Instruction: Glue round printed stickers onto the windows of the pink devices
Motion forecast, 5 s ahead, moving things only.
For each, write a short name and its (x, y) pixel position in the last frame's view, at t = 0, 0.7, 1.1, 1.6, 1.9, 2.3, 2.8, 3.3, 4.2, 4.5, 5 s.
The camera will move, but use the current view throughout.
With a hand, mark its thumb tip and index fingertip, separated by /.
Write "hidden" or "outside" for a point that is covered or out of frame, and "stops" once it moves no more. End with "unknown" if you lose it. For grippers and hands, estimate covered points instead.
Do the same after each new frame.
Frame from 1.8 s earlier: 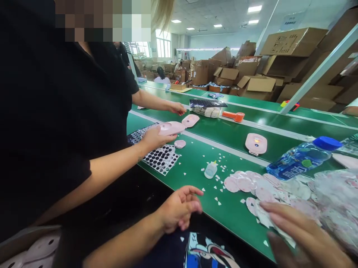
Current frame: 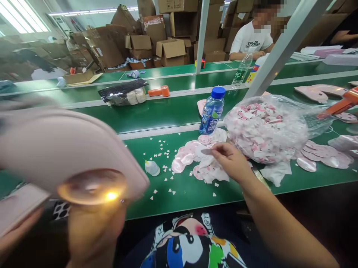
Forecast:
pink device with lit window: (70, 156) (179, 200) (179, 207) (179, 214) (178, 213) (154, 213) (136, 218) (137, 214) (137, 217) (139, 218) (139, 220)
small glue bottle with yellow nozzle: (152, 167) (152, 167) (152, 167) (152, 167) (152, 167) (152, 167) (152, 167) (176, 214) (192, 239) (193, 242) (195, 243)
round pink printed sticker: (207, 152) (179, 212) (176, 218) (178, 220) (180, 216) (153, 218) (137, 225) (141, 219) (145, 239) (145, 240) (146, 243)
left hand: (136, 195)/(117, 177) (175, 215)/(171, 189) (177, 221)/(174, 199) (179, 229)/(176, 201) (176, 226)/(173, 202) (151, 222)/(147, 204) (134, 228)/(128, 212) (134, 229)/(129, 211) (149, 242)/(133, 223) (152, 243)/(139, 219) (147, 249)/(137, 223)
right hand: (214, 152)/(213, 152) (187, 206)/(180, 197) (183, 228)/(175, 226) (185, 226)/(177, 226) (198, 209)/(195, 215) (219, 172)/(211, 167) (175, 167)/(171, 152) (176, 218)/(166, 202) (196, 238)/(183, 228) (197, 240)/(184, 231) (199, 242)/(186, 232)

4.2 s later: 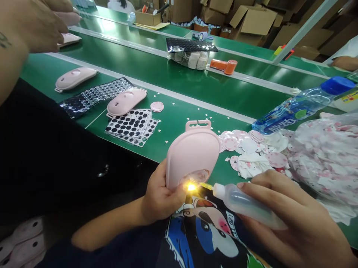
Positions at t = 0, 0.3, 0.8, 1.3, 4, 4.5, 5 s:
pink device with lit window: (192, 159) (195, 159) (195, 162) (195, 163) hidden hidden (213, 175)
small glue bottle with yellow nozzle: (247, 205) (248, 208) (250, 210) (252, 214) (212, 121) stops
round pink printed sticker: (196, 179) (197, 180) (198, 182) (199, 184) hidden hidden (215, 178)
right hand: (247, 207)/(239, 192) (248, 209)/(241, 194) (249, 212)/(241, 196) (252, 216)/(244, 201) outside (311, 164)/(307, 157) (249, 191)/(246, 181)

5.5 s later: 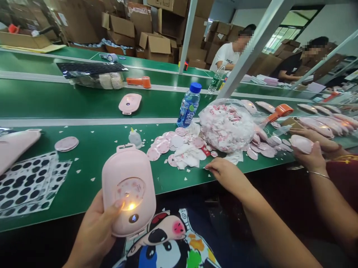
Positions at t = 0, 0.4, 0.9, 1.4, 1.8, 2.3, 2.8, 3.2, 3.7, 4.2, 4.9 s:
pink device with lit window: (129, 192) (132, 194) (148, 190) (149, 192) (150, 194) (152, 193) (148, 195) stops
round pink printed sticker: (130, 191) (133, 194) (149, 194) (150, 193) (152, 193) (152, 195) (149, 203) stops
small white cat sticker: (193, 176) (207, 168) (152, 200) (147, 199) (150, 196) (151, 198) (148, 203) stops
left hand: (130, 195)/(121, 180) (132, 199)/(125, 185) (141, 201)/(142, 183) (143, 202)/(143, 183) (145, 204)/(143, 184) (147, 205)/(145, 183) (146, 207)/(139, 185) (145, 207)/(138, 183) (146, 209)/(140, 186) (147, 208)/(141, 187) (148, 209)/(139, 189)
right hand: (211, 167)/(204, 168) (209, 168)/(204, 168) (156, 203)/(152, 207) (155, 202)/(150, 198) (158, 197)/(154, 193) (157, 200)/(156, 197) (160, 206)/(158, 184) (159, 206)/(168, 162) (160, 208)/(168, 161) (160, 209)/(165, 161) (159, 209)/(160, 162)

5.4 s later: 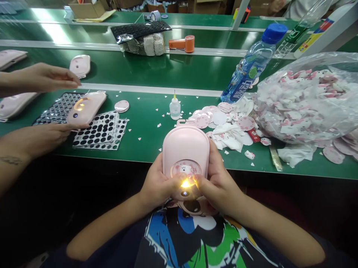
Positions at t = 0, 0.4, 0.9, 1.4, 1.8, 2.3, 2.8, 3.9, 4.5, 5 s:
pink device with lit window: (186, 162) (186, 162) (188, 162) (186, 161) (188, 162) (187, 163) (181, 162) (151, 153) (164, 149) (171, 151)
round pink printed sticker: (186, 170) (186, 173) (189, 172) (188, 166) (189, 171) (189, 168) (182, 166) (171, 162) (179, 162) (202, 166)
small white cat sticker: (186, 169) (187, 172) (190, 171) (190, 164) (192, 171) (197, 185) (214, 150) stops
left hand: (188, 173)/(178, 154) (190, 180)/(179, 151) (179, 174)/(170, 144) (181, 174)/(169, 142) (187, 182)/(176, 142) (184, 177)/(179, 144) (175, 168)/(169, 146) (170, 169)/(175, 156) (175, 168)/(170, 149) (172, 158)/(162, 140)
right hand: (195, 177)/(206, 133) (196, 177)/(207, 133) (199, 177)/(207, 134) (194, 173)/(190, 166) (191, 177)/(195, 172) (194, 180)/(203, 187) (212, 149)/(212, 146) (185, 180)/(180, 155) (187, 169)/(185, 168) (203, 153)/(204, 167)

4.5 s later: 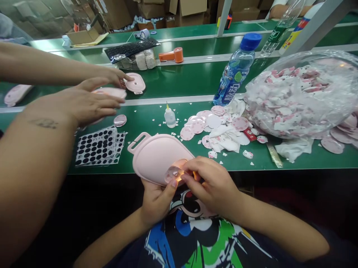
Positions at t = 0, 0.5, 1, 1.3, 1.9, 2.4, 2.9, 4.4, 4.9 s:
pink device with lit window: (162, 159) (169, 160) (171, 161) (172, 161) (166, 159) (169, 154) (168, 155) (179, 167) (179, 165)
round pink printed sticker: (176, 172) (199, 173) (194, 162) (194, 161) (263, 139) (264, 161) (258, 148) (246, 159) (246, 159)
left hand: (174, 177)/(168, 159) (170, 167)/(160, 150) (172, 167)/(160, 149) (172, 167)/(161, 150) (166, 164)/(154, 147) (175, 158)/(160, 141) (172, 159)/(157, 142) (179, 173)/(172, 157) (178, 171)/(171, 155)
right hand: (185, 177)/(183, 177) (199, 160)/(202, 173) (199, 160)/(198, 159) (198, 164)/(196, 156) (268, 139)/(268, 137) (281, 164)/(274, 166) (268, 148)/(263, 146) (190, 169)/(195, 168) (188, 162)/(189, 156)

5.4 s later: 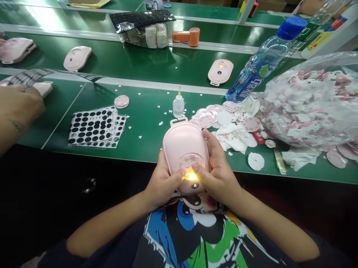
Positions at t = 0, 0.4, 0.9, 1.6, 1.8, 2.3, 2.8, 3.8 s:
pink device with lit window: (186, 157) (188, 158) (189, 161) (173, 159) (166, 161) (177, 159) (178, 161) (183, 162)
small glue bottle with yellow nozzle: (178, 106) (178, 106) (178, 106) (178, 106) (184, 100) (231, 179) (230, 181) (234, 185)
round pink printed sticker: (191, 163) (192, 164) (192, 167) (175, 161) (170, 166) (182, 170) (182, 179) (187, 180)
left hand: (185, 167)/(176, 147) (185, 164)/(179, 149) (186, 171)/(178, 146) (168, 162)/(159, 146) (164, 168)/(154, 148) (175, 171)/(167, 147) (180, 186)/(168, 149) (181, 185)/(171, 151)
right hand: (195, 165)/(204, 132) (195, 168)/(206, 134) (194, 173)/(208, 136) (176, 112)/(180, 95) (180, 109)/(182, 97) (225, 189)/(220, 166) (230, 187)/(218, 170) (236, 187)/(222, 172)

